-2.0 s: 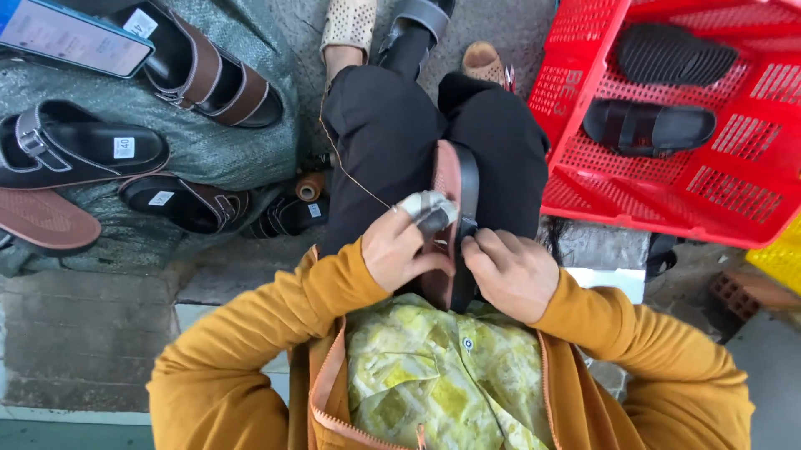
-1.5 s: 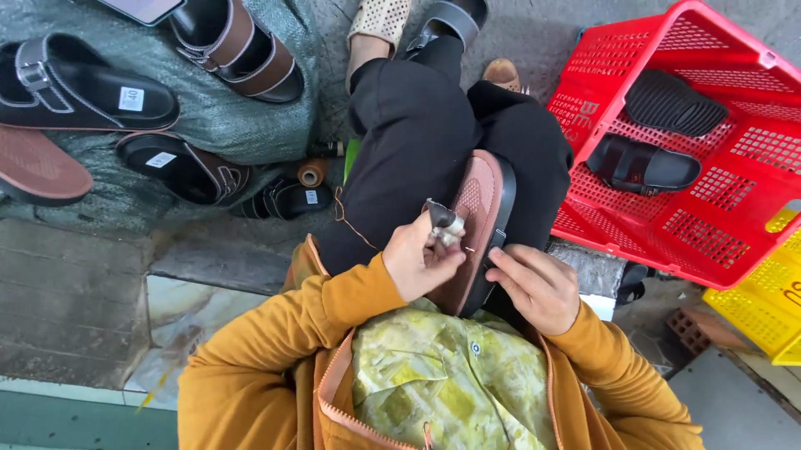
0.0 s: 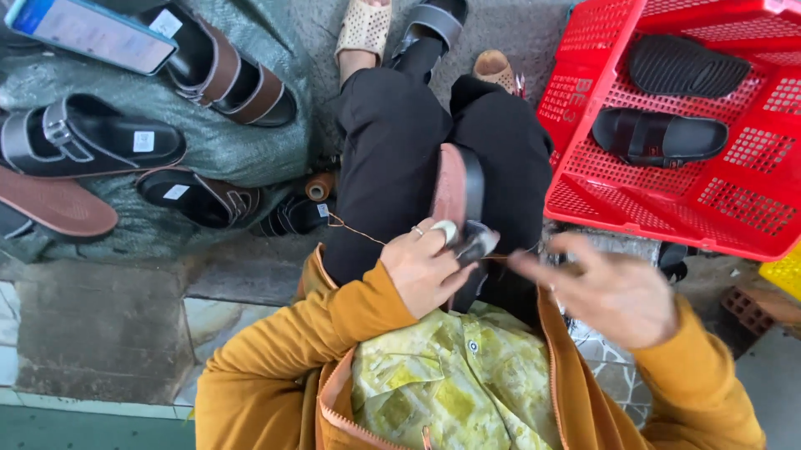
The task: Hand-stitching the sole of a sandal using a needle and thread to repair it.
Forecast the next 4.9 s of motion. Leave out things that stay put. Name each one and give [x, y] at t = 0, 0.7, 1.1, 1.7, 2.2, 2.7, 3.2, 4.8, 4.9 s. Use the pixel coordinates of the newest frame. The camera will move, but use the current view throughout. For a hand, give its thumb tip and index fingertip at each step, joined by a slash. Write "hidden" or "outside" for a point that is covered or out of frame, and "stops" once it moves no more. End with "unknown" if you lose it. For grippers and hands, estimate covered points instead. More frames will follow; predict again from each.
black sandal with reddish-brown sole: [458, 215] [462, 231] [447, 231] [454, 227] [451, 225] [453, 219] [454, 221] [450, 219] [448, 224]
stitching awl with wooden handle: [538, 259] [514, 263] [518, 270] [525, 280] [501, 240] hidden hidden [516, 250] [514, 249]
orange-brown stitching thread: [363, 235] [370, 239] [493, 226] [464, 242] [360, 185] [356, 185] [340, 219] [357, 222] [354, 225]
left hand: [476, 259]/[476, 242] [470, 280]/[458, 280] [442, 278]/[398, 282] [429, 125]/[441, 178] [444, 249]/[438, 188] [458, 248]/[451, 194] [440, 238]/[439, 214] [454, 272]/[446, 275] [452, 272]/[438, 282]
right hand: [550, 269]/[523, 253] [515, 269]/[513, 264] [789, 178]/outside [500, 274]/[476, 260] [499, 254]/[469, 236] [481, 244]/[465, 229] [481, 251]/[473, 234] [516, 270]/[497, 255] [508, 267]/[492, 254]

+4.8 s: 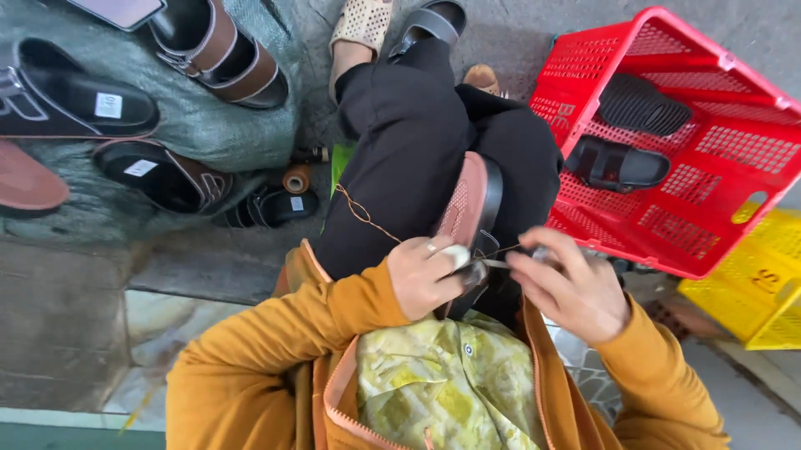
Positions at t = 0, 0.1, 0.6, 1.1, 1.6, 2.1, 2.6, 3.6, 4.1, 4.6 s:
black sandal with reddish-brown sole: [473, 225] [472, 230] [488, 236] [476, 238] [478, 232] [480, 235] [474, 231] [472, 236] [486, 237] [474, 237]
stitching awl with wooden handle: [526, 259] [524, 258] [524, 261] [520, 253] [515, 245] [530, 246] hidden hidden [527, 263] [538, 243]
orange-brown stitching thread: [370, 221] [370, 224] [386, 226] [491, 245] [480, 186] [451, 106] [440, 102] [347, 219] [388, 225] [490, 244]
left hand: [476, 278]/[464, 280] [475, 277]/[457, 287] [491, 276]/[467, 284] [463, 279]/[437, 238] [489, 109]/[499, 146] [478, 259]/[479, 201] [482, 259]/[482, 193] [480, 254]/[469, 229] [483, 278]/[480, 279] [466, 266]/[433, 235]
right hand: [524, 277]/[508, 263] [517, 275]/[503, 261] [530, 271]/[520, 257] [667, 218]/[671, 202] [516, 260]/[504, 253] [524, 255]/[496, 233] [512, 251]/[487, 227] [508, 261]/[491, 240] [529, 266]/[517, 263] [534, 256]/[533, 213]

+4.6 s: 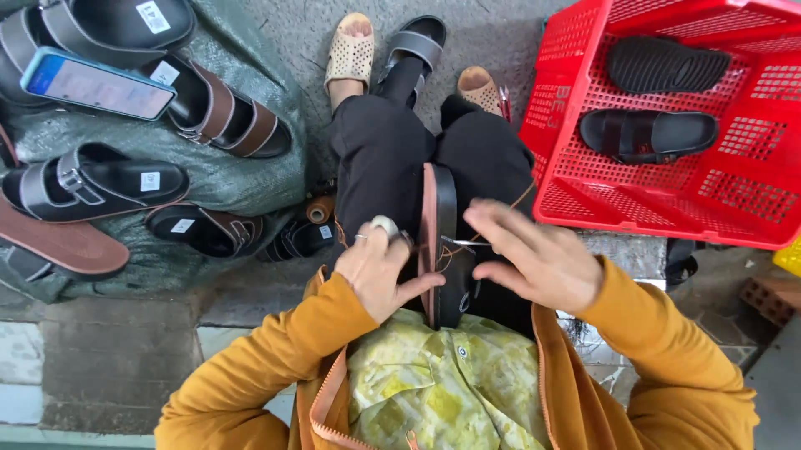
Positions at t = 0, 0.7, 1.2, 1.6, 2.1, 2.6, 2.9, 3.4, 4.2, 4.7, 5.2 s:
black sandal with reddish-brown sole: [442, 245] [435, 233] [432, 239] [432, 243] [430, 236] [420, 247] [428, 244] [431, 240] [432, 235] [428, 237] [435, 239]
stitching awl with wooden handle: [491, 245] [479, 226] [462, 234] [456, 239] [496, 244] [488, 244] [474, 247] [486, 238] [470, 224] [450, 229] [485, 229]
orange-brown stitching thread: [451, 251] [387, 194] [341, 203] [344, 230] [355, 227] [434, 243] [345, 235] [457, 235] [390, 214] [338, 210] [338, 211]
left hand: [435, 274]/[403, 249] [355, 122]/[358, 121] [426, 257]/[405, 231] [421, 245]/[414, 225] [433, 265]/[427, 274] [406, 262]/[398, 255] [419, 261]/[406, 264] [409, 255]/[392, 246] [375, 166]/[360, 123] [413, 257]/[389, 244] [439, 239]/[415, 227]
right hand: [493, 257]/[476, 216] [478, 238]/[464, 220] [455, 244]/[448, 225] [456, 249]/[444, 233] [490, 254]/[469, 243] [507, 244]/[494, 234] [469, 253]/[460, 245] [501, 242]/[496, 190] [470, 228]/[454, 215] [445, 235]/[442, 218] [476, 238]/[445, 220]

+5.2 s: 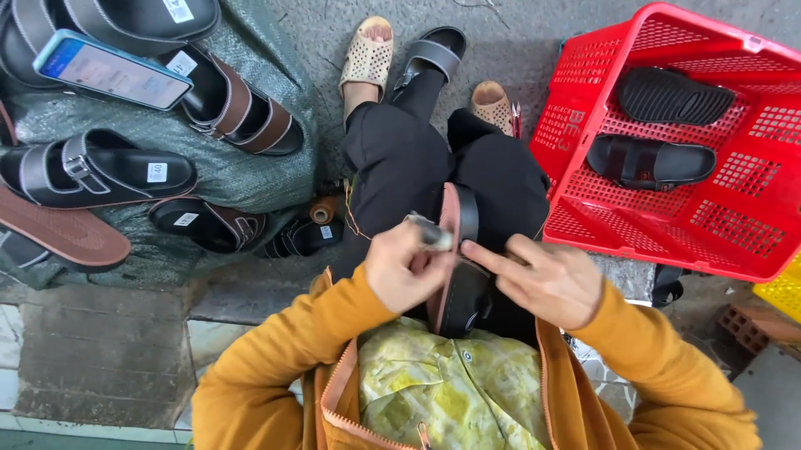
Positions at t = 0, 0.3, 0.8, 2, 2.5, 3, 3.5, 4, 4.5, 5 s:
black sandal with reddish-brown sole: [458, 262] [458, 261] [455, 258] [455, 262] [437, 288] [417, 295] stops
stitching awl with wooden handle: [511, 259] [518, 265] [511, 252] [501, 247] [472, 238] [504, 262] stops
orange-brown stitching thread: [354, 222] [369, 227] [368, 227] [415, 215] [361, 176] [381, 190] stops
left hand: [463, 264]/[439, 250] [459, 266]/[450, 272] [463, 282]/[448, 288] [399, 170]/[397, 141] [453, 277]/[444, 217] [212, 152]/[143, 143] [228, 123]/[187, 116] [224, 114]/[196, 118] [229, 119]/[177, 106] [229, 121]/[183, 106]
right hand: [502, 267]/[473, 247] [521, 273]/[500, 263] [504, 257]/[490, 249] [502, 245]/[483, 237] [471, 242]/[474, 230] [517, 325]/[511, 334] [426, 310]/[425, 302] [430, 304]/[427, 297] stops

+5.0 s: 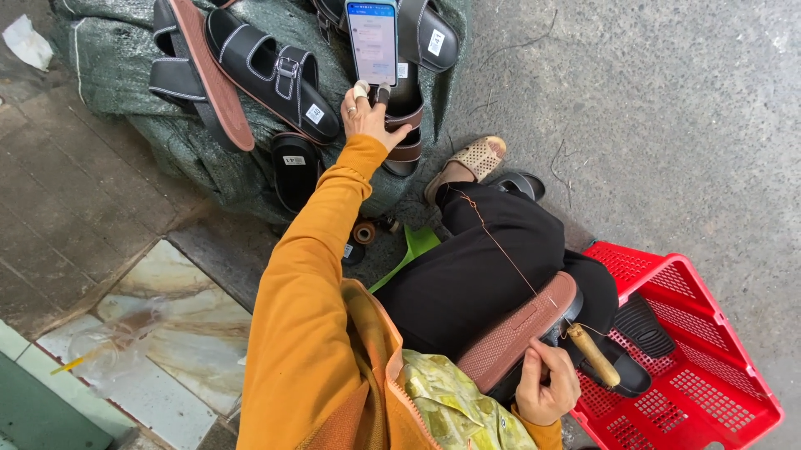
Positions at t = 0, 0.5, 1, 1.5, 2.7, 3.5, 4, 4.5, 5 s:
left hand: [409, 127]/[384, 94] [408, 126]/[382, 114] [408, 126]/[383, 103] [403, 107]/[369, 68] [404, 99]/[372, 57] [407, 82]/[375, 81] [404, 106]/[373, 61] [399, 120]/[368, 83] [402, 91]/[372, 86]

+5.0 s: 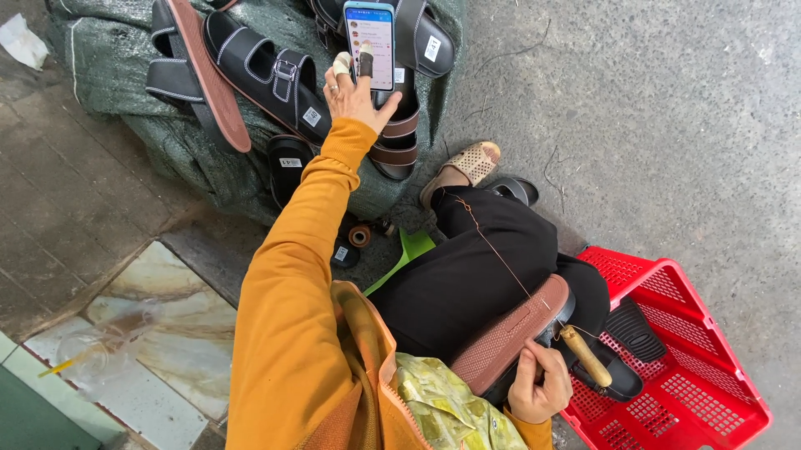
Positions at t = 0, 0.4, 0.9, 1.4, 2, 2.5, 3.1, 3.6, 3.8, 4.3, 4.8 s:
black sandal with reddish-brown sole: [512, 336] [513, 336] [512, 336] [512, 336] [513, 335] [514, 335] [536, 339] [544, 327] [543, 325] [574, 328] [559, 328]
stitching awl with wooden handle: [584, 355] [584, 355] [584, 355] [584, 355] [584, 355] [584, 355] [583, 341] [582, 325] [579, 328] [580, 345] [622, 338]
orange-brown stitching thread: [492, 249] [492, 249] [492, 249] [492, 249] [492, 249] [492, 249] [480, 233] [447, 277] [448, 271] [485, 272] [548, 326]
left hand: [398, 95]/[368, 89] [401, 90]/[371, 89] [400, 98]/[371, 92] [407, 99]/[381, 98] [408, 76]/[377, 66] [436, 158]/[411, 137] [540, 323]/[532, 305] [541, 311]/[545, 283] [542, 319]/[551, 296] [579, 335]/[561, 338] [558, 329]/[534, 290]
right hand: [529, 348]/[529, 342] [529, 348]/[530, 342] [530, 347]/[530, 342] [530, 348]/[529, 342] [530, 348]/[530, 342] [528, 349]/[529, 343] [577, 344]/[583, 328] [571, 331]/[580, 314] [580, 341]/[575, 316] [585, 361]/[582, 342] [621, 368]/[630, 333]

